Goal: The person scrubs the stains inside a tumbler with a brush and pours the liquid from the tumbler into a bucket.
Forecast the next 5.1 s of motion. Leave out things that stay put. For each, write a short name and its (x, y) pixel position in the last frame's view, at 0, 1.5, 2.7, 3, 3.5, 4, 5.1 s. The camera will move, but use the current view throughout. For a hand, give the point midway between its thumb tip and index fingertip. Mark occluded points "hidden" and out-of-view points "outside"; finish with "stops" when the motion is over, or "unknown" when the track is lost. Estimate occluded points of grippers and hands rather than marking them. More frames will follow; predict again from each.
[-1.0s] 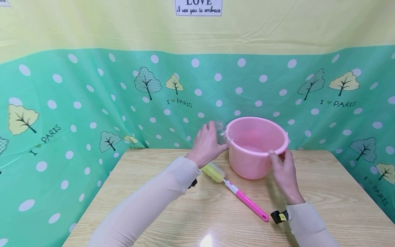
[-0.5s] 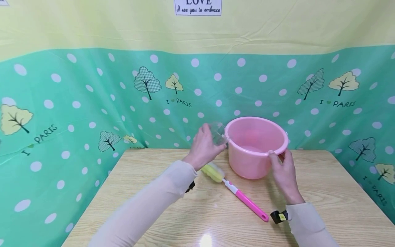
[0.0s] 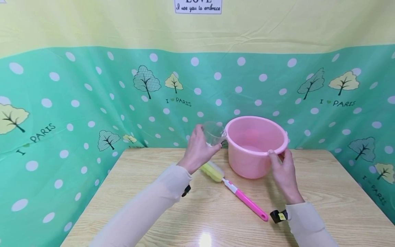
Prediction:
clear glass tumbler: (212, 135) (185, 148) (178, 158) (177, 160) (176, 161) (177, 163) hidden
left hand: (210, 136) (182, 150) (175, 160) (173, 161) (172, 163) (173, 166) unknown

